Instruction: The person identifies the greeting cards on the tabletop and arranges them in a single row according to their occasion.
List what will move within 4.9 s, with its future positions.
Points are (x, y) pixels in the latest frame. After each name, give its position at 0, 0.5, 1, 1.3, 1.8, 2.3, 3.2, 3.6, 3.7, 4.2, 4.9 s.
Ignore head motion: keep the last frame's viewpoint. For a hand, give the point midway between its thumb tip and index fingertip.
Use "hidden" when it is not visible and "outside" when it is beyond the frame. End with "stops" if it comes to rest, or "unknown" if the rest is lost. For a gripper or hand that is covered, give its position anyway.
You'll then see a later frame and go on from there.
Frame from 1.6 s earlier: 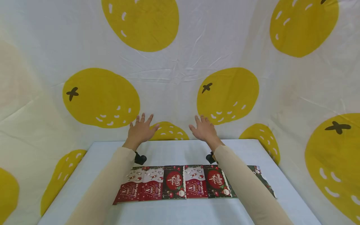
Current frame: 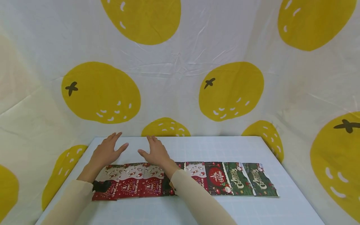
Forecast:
left hand: (122, 140) (113, 151) (111, 157) (108, 162) (107, 166) (108, 167) (104, 168) (100, 166) stops
right hand: (142, 144) (128, 155) (120, 165) (116, 169) (117, 172) (118, 174) (118, 175) (118, 175) (117, 174) (116, 173) (117, 168)

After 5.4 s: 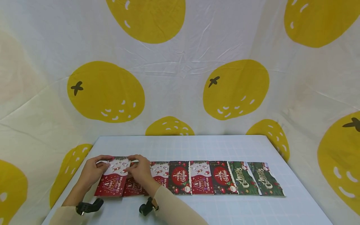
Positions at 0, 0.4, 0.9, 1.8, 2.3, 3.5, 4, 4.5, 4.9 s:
red and white Christmas card: (115, 176) (119, 171) (127, 160) (128, 154) (127, 152) (134, 145) stops
left hand: (107, 163) (109, 163) (112, 166) (111, 165) (111, 163) (118, 153) (122, 154) stops
right hand: (124, 165) (128, 160) (137, 150) (137, 152) (131, 162) (138, 154) stops

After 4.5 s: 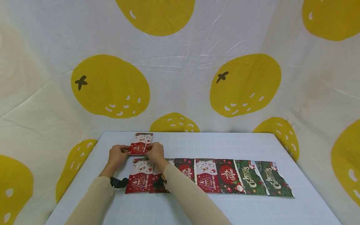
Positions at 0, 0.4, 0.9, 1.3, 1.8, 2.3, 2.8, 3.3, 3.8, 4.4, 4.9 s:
left hand: (126, 151) (127, 152) (127, 152) (127, 152) (127, 152) (128, 154) (129, 160) (129, 164) (130, 165) (132, 163) (128, 162)
right hand: (144, 151) (143, 152) (141, 153) (141, 154) (143, 150) (147, 152) (148, 160) (147, 164) stops

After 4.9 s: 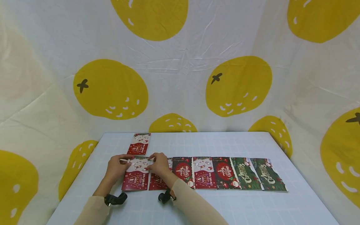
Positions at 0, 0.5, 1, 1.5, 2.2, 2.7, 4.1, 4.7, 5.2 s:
red and white Christmas card: (137, 173) (137, 171) (140, 170) (142, 169) (150, 158) (151, 156) (154, 147) (155, 142) (155, 143)
left hand: (128, 162) (128, 160) (130, 158) (133, 157) (136, 163) (137, 164) (140, 153) (143, 147) (143, 149)
right hand: (146, 164) (144, 161) (147, 160) (149, 158) (157, 149) (159, 148) (159, 157) (161, 149) (160, 150)

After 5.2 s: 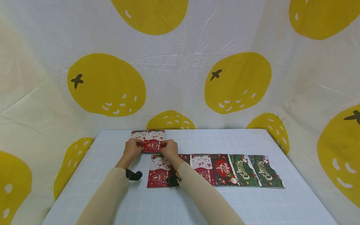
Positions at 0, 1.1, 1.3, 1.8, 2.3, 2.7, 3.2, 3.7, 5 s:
left hand: (141, 147) (142, 149) (142, 149) (142, 150) (142, 150) (142, 150) (142, 150) (142, 150) (151, 158)
right hand: (158, 148) (159, 148) (159, 148) (159, 149) (159, 149) (160, 149) (160, 149) (160, 149) (169, 155)

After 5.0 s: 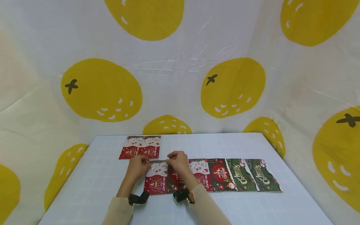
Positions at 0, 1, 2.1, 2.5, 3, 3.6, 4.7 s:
red and white Christmas card: (157, 177) (157, 177) (157, 172) (163, 165) (172, 159) (172, 157) (162, 149)
left hand: (148, 164) (147, 164) (148, 159) (152, 158) (159, 164) (159, 164) (149, 158)
right hand: (166, 160) (166, 163) (164, 159) (171, 154) (182, 150) (182, 149) (168, 157)

